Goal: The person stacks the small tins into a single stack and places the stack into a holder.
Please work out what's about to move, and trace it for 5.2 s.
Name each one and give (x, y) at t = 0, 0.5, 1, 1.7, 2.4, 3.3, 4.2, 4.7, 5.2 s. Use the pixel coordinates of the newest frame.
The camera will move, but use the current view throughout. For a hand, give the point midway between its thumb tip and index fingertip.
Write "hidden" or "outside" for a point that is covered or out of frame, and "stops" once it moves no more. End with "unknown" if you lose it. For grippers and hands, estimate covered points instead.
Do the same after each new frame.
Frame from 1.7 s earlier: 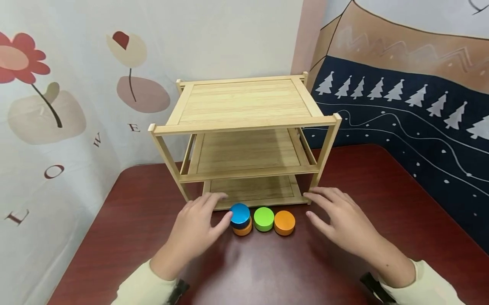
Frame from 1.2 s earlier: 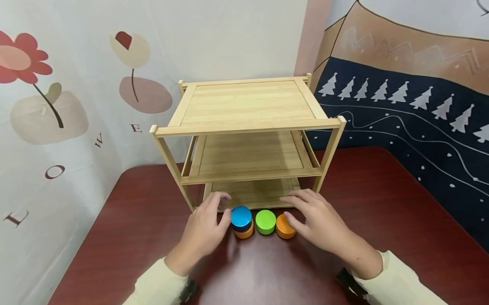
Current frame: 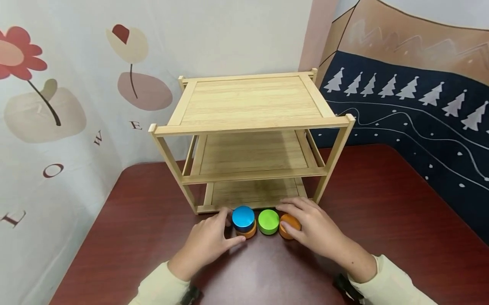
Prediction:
right hand: (272, 216) (271, 219) (265, 219) (266, 223) (264, 225) (258, 225) stops

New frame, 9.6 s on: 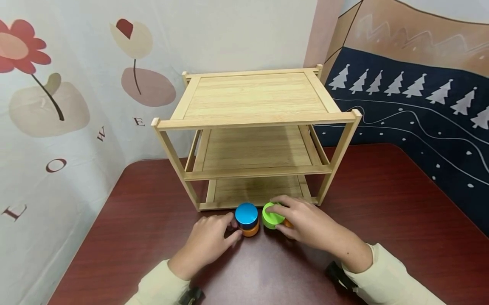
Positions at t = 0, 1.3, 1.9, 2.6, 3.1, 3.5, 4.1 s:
green round tin: (273, 215) (274, 210) (271, 207) (264, 206) (261, 206) (257, 205) (254, 207)
right hand: (264, 221) (265, 216) (262, 213) (255, 212) (252, 212) (249, 213) (246, 213)

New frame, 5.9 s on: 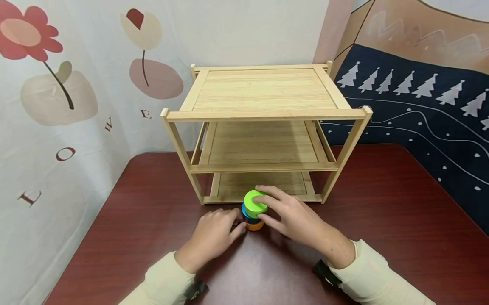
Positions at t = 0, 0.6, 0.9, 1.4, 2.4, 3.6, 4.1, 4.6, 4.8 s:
right hand: (249, 209) (248, 209) (248, 209) (249, 209) (251, 209) (252, 213) (254, 212) (260, 213) (260, 214)

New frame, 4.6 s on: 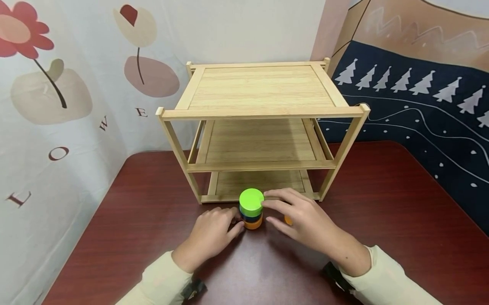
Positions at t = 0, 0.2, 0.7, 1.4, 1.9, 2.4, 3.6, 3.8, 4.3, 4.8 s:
right hand: (258, 213) (258, 213) (264, 217) (277, 219) (281, 224) (282, 225) (285, 227) (285, 227) (284, 226) (282, 223)

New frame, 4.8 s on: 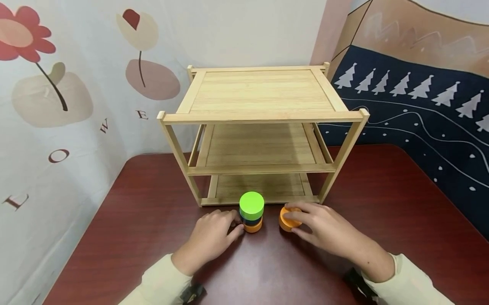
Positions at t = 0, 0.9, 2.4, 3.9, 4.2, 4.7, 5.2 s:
orange round tin: (290, 219) (290, 209) (276, 202) (264, 199) (260, 199) (256, 197) (252, 197)
right hand: (282, 225) (280, 215) (265, 206) (252, 205) (249, 205) (245, 204) (240, 203)

